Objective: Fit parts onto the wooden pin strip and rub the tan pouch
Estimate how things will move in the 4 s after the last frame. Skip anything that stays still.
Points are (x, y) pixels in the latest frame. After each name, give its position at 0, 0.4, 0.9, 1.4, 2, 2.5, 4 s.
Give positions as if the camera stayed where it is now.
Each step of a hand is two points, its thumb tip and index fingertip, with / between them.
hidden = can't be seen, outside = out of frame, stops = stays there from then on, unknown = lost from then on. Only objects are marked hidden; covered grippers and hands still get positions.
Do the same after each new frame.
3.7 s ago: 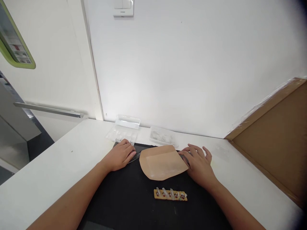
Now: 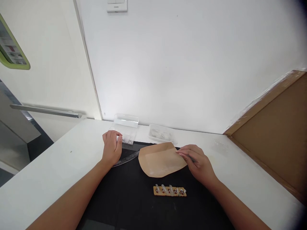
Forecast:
left hand: (120, 137)/(122, 138) (120, 136)/(122, 138) (120, 136)/(122, 138) (121, 136)/(123, 138) (121, 137)/(123, 138) (121, 137)/(123, 137) (145, 165)/(150, 158)
right hand: (182, 153)/(177, 153) (179, 155)/(178, 155) (181, 154)/(175, 153) (181, 153)/(174, 151) (178, 154)/(177, 154) (168, 131)/(166, 133) (162, 162)/(160, 157)

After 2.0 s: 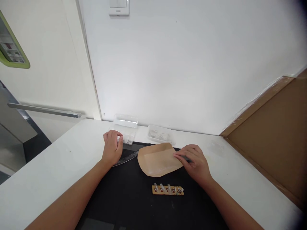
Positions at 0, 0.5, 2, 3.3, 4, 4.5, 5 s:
black nail file: (126, 159) (126, 159) (126, 159) (126, 159) (126, 159) (134, 155) (135, 154)
clear artificial nail tip: hidden hidden (159, 158) (156, 169) (162, 159) (158, 163) (159, 166)
left hand: (121, 137)/(122, 138) (121, 137)/(122, 138) (144, 164)/(150, 157) (155, 170)/(155, 170) (134, 151)/(131, 158) (136, 157)/(132, 160) (135, 156)/(132, 156)
right hand: (176, 154)/(175, 154) (166, 132)/(165, 134) (161, 161)/(159, 157) (161, 169)/(158, 170) (168, 162)/(162, 159) (164, 167)/(158, 165) (164, 168)/(160, 167)

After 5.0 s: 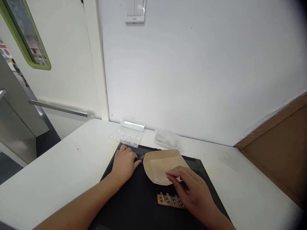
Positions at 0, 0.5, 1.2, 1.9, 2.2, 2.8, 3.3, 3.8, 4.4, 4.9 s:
black nail file: (141, 157) (141, 156) (140, 155) (154, 156) (158, 164) (160, 167) stops
clear artificial nail tip: (166, 172) (164, 175) (164, 175) (187, 162) (175, 166) (174, 168) (175, 165) (173, 166) stops
left hand: (141, 159)/(137, 159) (139, 157)/(136, 160) (133, 155)/(135, 157) (149, 160)/(152, 156) (154, 168)/(156, 164) (157, 171)/(158, 168) (161, 171)/(163, 176) (161, 171)/(161, 181) (161, 174)/(163, 184) (161, 172)/(160, 186)
right hand: (172, 176)/(167, 174) (169, 178)/(166, 176) (169, 177)/(167, 178) (189, 167)/(189, 165) (178, 171)/(177, 168) (175, 171)/(175, 171) (176, 169)/(176, 168) (173, 169)/(174, 171) (174, 167)/(174, 169) (175, 166)/(174, 170)

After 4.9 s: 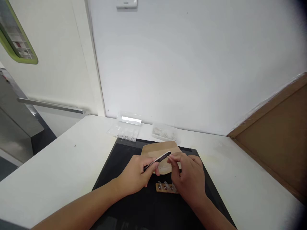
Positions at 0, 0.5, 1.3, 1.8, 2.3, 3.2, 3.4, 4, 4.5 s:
black nail file: (157, 160) (159, 159) (156, 157) (154, 157) (157, 157) stops
clear artificial nail tip: (169, 156) (170, 155) (161, 157) (160, 156) (159, 158) (159, 157) (159, 156) (165, 148) (162, 152)
right hand: (171, 157)/(171, 160) (172, 156)/(172, 161) (167, 155)/(166, 161) (167, 153)/(165, 158) (165, 153)/(165, 158) (166, 152)/(166, 158) (166, 153)/(166, 160) (167, 151)/(167, 158) (165, 153)/(165, 160)

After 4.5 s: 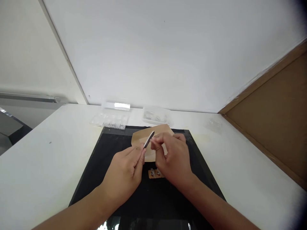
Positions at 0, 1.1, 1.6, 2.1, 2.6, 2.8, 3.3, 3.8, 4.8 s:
black nail file: (146, 144) (145, 142) (138, 142) (137, 135) (139, 136) (138, 136) (136, 139) (142, 144) (142, 148)
clear artificial nail tip: (152, 140) (150, 141) (154, 141) (152, 146) (152, 152) (152, 152) (154, 149) (153, 146) (149, 142)
left hand: (144, 151)/(144, 164) (143, 149)/(151, 146) (140, 145)/(143, 134) (148, 150)/(152, 146) (148, 153)/(151, 152) (144, 152)/(149, 152) (136, 144)/(137, 122) (143, 148)/(147, 139) (145, 151)/(150, 152)
right hand: (155, 140)/(156, 148) (152, 141)/(153, 147) (154, 141)/(156, 143) (153, 146)/(154, 149) (153, 152)/(156, 154) (155, 151)/(153, 153) (155, 149)/(153, 139) (155, 147)/(155, 147) (155, 143)/(153, 149)

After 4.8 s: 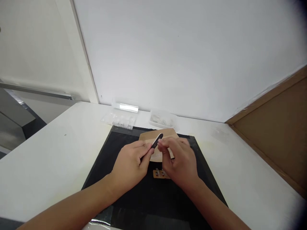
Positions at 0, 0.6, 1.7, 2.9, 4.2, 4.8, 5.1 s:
tan paper tray: (159, 142) (159, 142) (164, 145) (163, 146) (166, 144) stops
black nail file: (153, 146) (156, 145) (128, 129) (115, 150) stops
clear artificial nail tip: (158, 142) (163, 141) (178, 138) (168, 152) (160, 162) (161, 164) (167, 162)
left hand: (154, 150)/(158, 152) (153, 150)/(158, 150) (127, 132)/(124, 135) (143, 142)/(149, 141) (162, 159)/(156, 154) (164, 163)/(157, 158) (161, 156)/(156, 157)
right hand: (163, 144)/(162, 149) (165, 143)/(164, 146) (179, 141)/(179, 134) (166, 156)/(165, 146) (160, 168)/(160, 157) (162, 171)/(162, 164) (167, 168)/(166, 158)

